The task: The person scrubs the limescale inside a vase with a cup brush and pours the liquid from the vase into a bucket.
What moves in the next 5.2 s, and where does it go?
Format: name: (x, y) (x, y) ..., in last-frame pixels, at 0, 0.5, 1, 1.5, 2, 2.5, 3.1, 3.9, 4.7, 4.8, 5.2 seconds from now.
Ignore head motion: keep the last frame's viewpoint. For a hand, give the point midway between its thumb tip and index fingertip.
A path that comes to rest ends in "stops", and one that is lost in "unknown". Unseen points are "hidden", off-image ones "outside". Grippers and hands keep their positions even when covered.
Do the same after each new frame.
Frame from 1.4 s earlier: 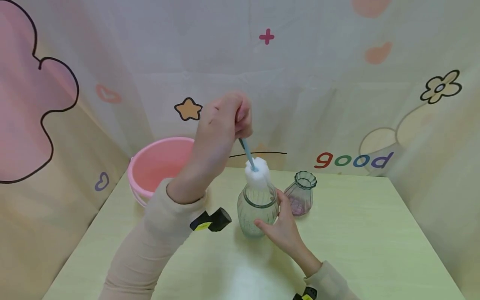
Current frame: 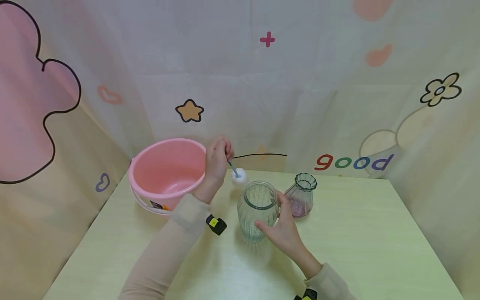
cup brush with blue handle and white sponge head: (232, 166) (234, 169) (236, 173) (235, 176) (233, 185) (232, 184) (235, 189) (235, 194) (235, 198) stops
left hand: (229, 147) (233, 152) (237, 157) (237, 164) (235, 180) (233, 184) (235, 191) (229, 203) (228, 212) (227, 213) (225, 216)

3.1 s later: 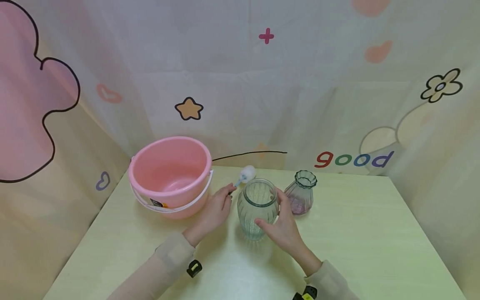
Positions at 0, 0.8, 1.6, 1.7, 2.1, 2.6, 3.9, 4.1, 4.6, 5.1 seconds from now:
cup brush with blue handle and white sponge head: (235, 187) (236, 192) (236, 196) (236, 196) (235, 197) (234, 200) (233, 194) stops
left hand: (235, 189) (229, 201) (228, 210) (227, 211) (225, 214) (227, 217) (248, 207) (249, 208) stops

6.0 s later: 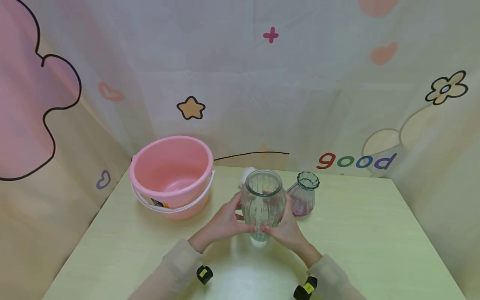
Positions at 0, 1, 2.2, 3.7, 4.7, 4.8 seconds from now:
large clear ribbed glass vase: (263, 203) (264, 199) (245, 167) (224, 142) (211, 136) (211, 136)
left hand: (256, 205) (217, 196) (135, 171) (142, 172) stops
right hand: (269, 204) (271, 197) (252, 169) (221, 148) (214, 143) (213, 143)

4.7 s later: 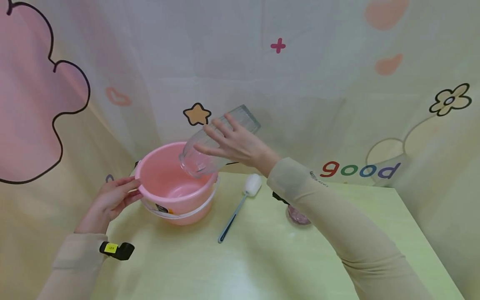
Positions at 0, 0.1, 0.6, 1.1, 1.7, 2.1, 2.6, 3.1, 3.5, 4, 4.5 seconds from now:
large clear ribbed glass vase: (218, 142) (218, 142) (219, 142) (221, 142) (221, 142) (227, 139) (235, 145) (238, 162) (248, 174) (256, 187) (272, 199)
left hand: (147, 177) (147, 177) (148, 177) (148, 177) (148, 176) (144, 163) (193, 159) (229, 166) (243, 175) (252, 187) (266, 200)
right hand: (221, 149) (220, 149) (221, 149) (220, 150) (221, 147) (236, 143) (244, 148) (248, 161) (257, 171) (265, 185) (280, 198)

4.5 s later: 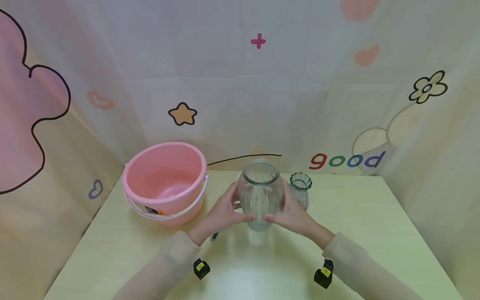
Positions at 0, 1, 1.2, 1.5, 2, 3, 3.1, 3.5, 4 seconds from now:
large clear ribbed glass vase: (260, 194) (312, 209) (323, 209) (336, 208) (345, 202) (354, 199) (354, 200) (354, 202) hidden
left hand: (253, 195) (302, 208) (311, 208) (322, 204) (331, 198) (338, 194) stops
right hand: (268, 192) (317, 209) (326, 209) (338, 207) (347, 200) (355, 196) stops

